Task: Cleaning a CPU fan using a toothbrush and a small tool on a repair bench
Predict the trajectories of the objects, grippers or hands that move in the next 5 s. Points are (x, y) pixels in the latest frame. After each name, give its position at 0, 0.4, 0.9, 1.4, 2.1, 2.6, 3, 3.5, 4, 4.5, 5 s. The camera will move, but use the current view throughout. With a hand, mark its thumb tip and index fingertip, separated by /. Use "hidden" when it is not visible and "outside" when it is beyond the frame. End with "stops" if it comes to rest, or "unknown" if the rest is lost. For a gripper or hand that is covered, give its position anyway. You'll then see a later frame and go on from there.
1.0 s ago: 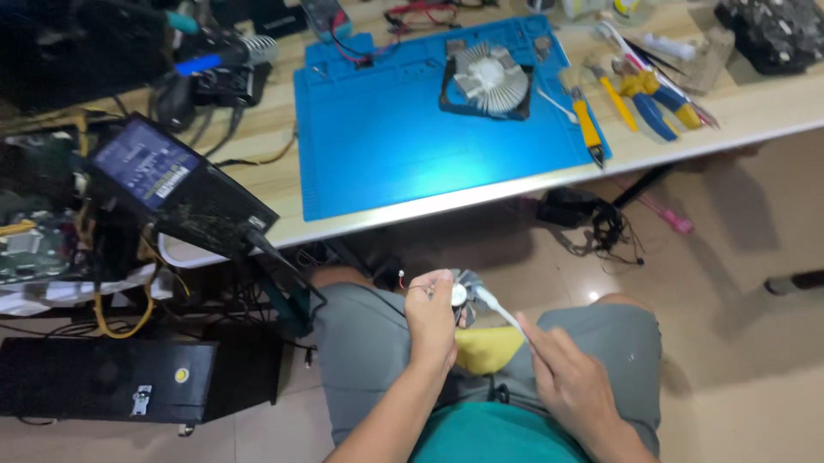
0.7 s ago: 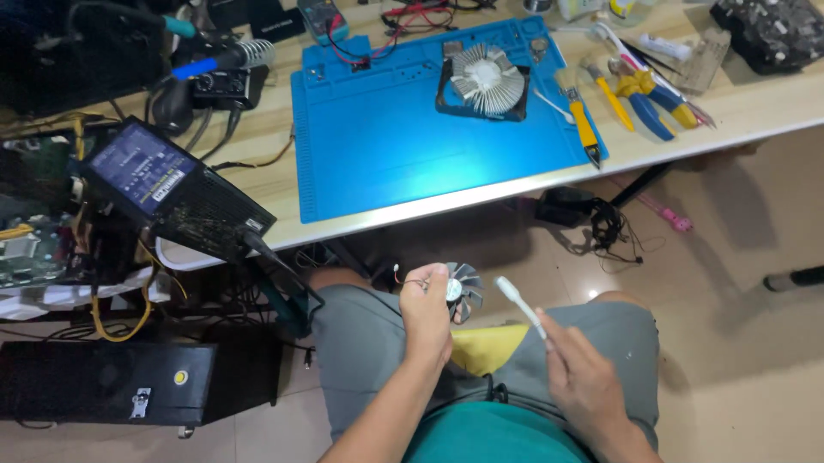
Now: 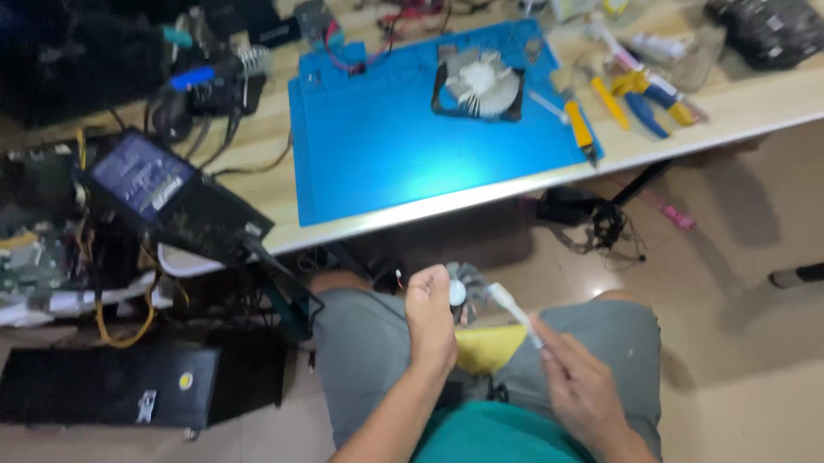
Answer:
small black fan with white hub: (457, 293) (468, 292) (468, 290) (462, 291) (460, 292) (466, 297) (471, 299) (476, 296) (473, 302) (470, 298) (458, 302)
white toothbrush with green and blue accents: (523, 320) (521, 325) (514, 313) (512, 319) (541, 319) (508, 314) (513, 318) (533, 331) (517, 323) (512, 317) (536, 324)
left hand: (443, 270)/(447, 274) (459, 279)/(448, 271) (457, 281)/(452, 274) (451, 285)/(446, 276) (448, 284)/(443, 286) (455, 288)/(449, 290) (462, 288)/(459, 283) (467, 286)/(462, 283) (464, 294)/(465, 298) (460, 292)/(463, 294) (449, 295)/(444, 303)
right hand: (547, 355)/(535, 320) (537, 359)/(530, 320) (536, 347)/(524, 314) (544, 359)/(524, 321) (562, 362)/(552, 320) (535, 350)/(517, 313) (543, 354)/(522, 319) (550, 367)/(542, 328) (542, 358)/(526, 323) (538, 352)/(521, 316) (564, 368)/(549, 323)

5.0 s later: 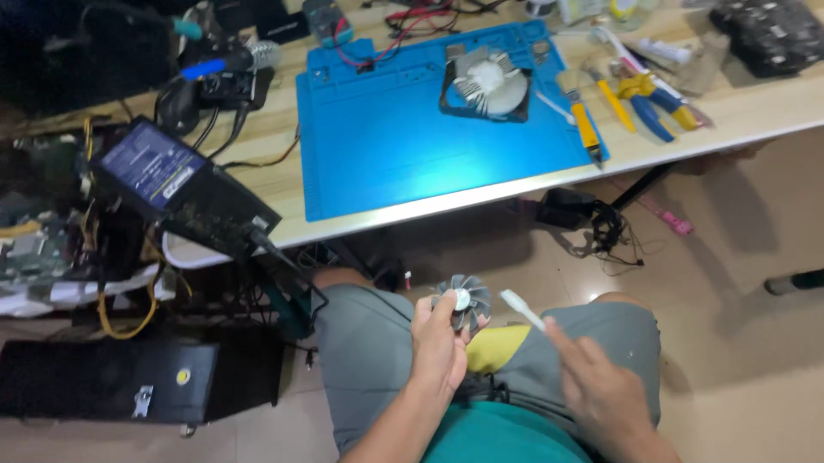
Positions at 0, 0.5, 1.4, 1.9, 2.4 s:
white toothbrush with green and blue accents: (538, 323) (514, 317) (527, 318) (550, 318) (539, 316)
right hand: (566, 368)/(552, 322) (542, 353)/(525, 315) (552, 356)/(539, 322) (576, 361)/(561, 319) (551, 335)/(532, 322)

